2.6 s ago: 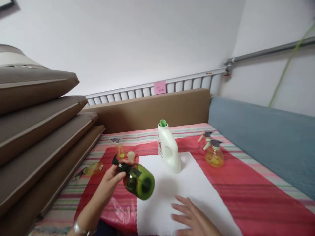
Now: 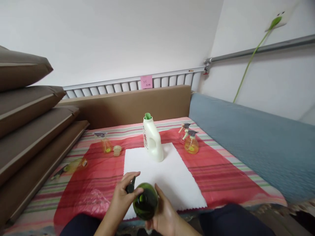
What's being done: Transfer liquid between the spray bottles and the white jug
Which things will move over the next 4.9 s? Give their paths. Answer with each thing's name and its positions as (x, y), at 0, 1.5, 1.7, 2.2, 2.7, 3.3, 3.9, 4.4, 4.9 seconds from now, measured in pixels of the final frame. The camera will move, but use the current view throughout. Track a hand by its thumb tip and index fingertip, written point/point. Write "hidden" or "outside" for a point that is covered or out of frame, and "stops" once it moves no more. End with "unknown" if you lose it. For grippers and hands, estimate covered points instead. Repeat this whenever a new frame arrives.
dark green dispenser bottle: (146, 201) (133, 176) stops
black pump head: (131, 186) (129, 169) (129, 172) (130, 174) (128, 177) (129, 178) (132, 184) stops
white jug with green spout: (153, 139) (153, 139) (151, 139) (162, 149) (172, 174) (166, 169) (165, 166) (162, 164) (162, 164)
left hand: (143, 189)/(140, 175) (134, 168)/(132, 164) (134, 171)/(131, 165) (134, 174)/(131, 165) (133, 178)/(129, 166) (132, 179)/(129, 167) (127, 189)/(136, 173) stops
right hand: (155, 183)/(141, 196) (162, 144)/(165, 140) (154, 140)/(156, 141) (159, 139)/(162, 138) (165, 164)/(165, 158) (159, 161)/(159, 154) (158, 159)/(160, 153) (154, 158)/(157, 152) (154, 158)/(158, 151)

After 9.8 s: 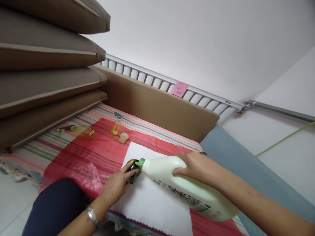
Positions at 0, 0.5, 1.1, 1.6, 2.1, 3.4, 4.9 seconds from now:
right hand: (175, 171)/(177, 164) (175, 172)/(177, 165) (174, 171)/(177, 164) (174, 171)/(176, 163) (174, 170)/(177, 163) (174, 171)/(177, 164) (178, 176)/(177, 170)

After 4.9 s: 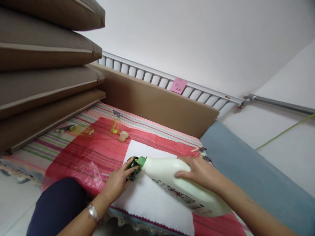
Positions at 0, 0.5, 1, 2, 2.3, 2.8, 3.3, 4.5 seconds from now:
black pump head: (130, 176) (129, 175) (130, 176) (144, 197) (148, 206) (154, 198) (168, 150) (141, 158)
white jug with green spout: (182, 185) (174, 143) (167, 136) (165, 138) stops
left hand: (124, 179)/(138, 168) (125, 176)/(136, 166) (130, 175)/(137, 167) (147, 202)/(145, 176) (146, 213)/(149, 180) (142, 213)/(145, 178) (135, 176)/(132, 154) (137, 176)/(135, 156)
right hand: (178, 173)/(178, 167) (181, 143)/(183, 147) (166, 142)/(169, 142) (156, 219)/(155, 201) (142, 223)/(140, 200) (152, 201)/(149, 193) (164, 154)/(164, 147) (138, 162)/(139, 159)

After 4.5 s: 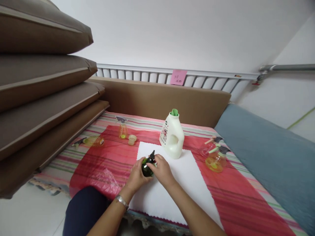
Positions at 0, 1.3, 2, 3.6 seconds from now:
right hand: (149, 163)/(150, 160) (149, 164)/(150, 156) (149, 165)/(148, 157) (144, 167)/(147, 157)

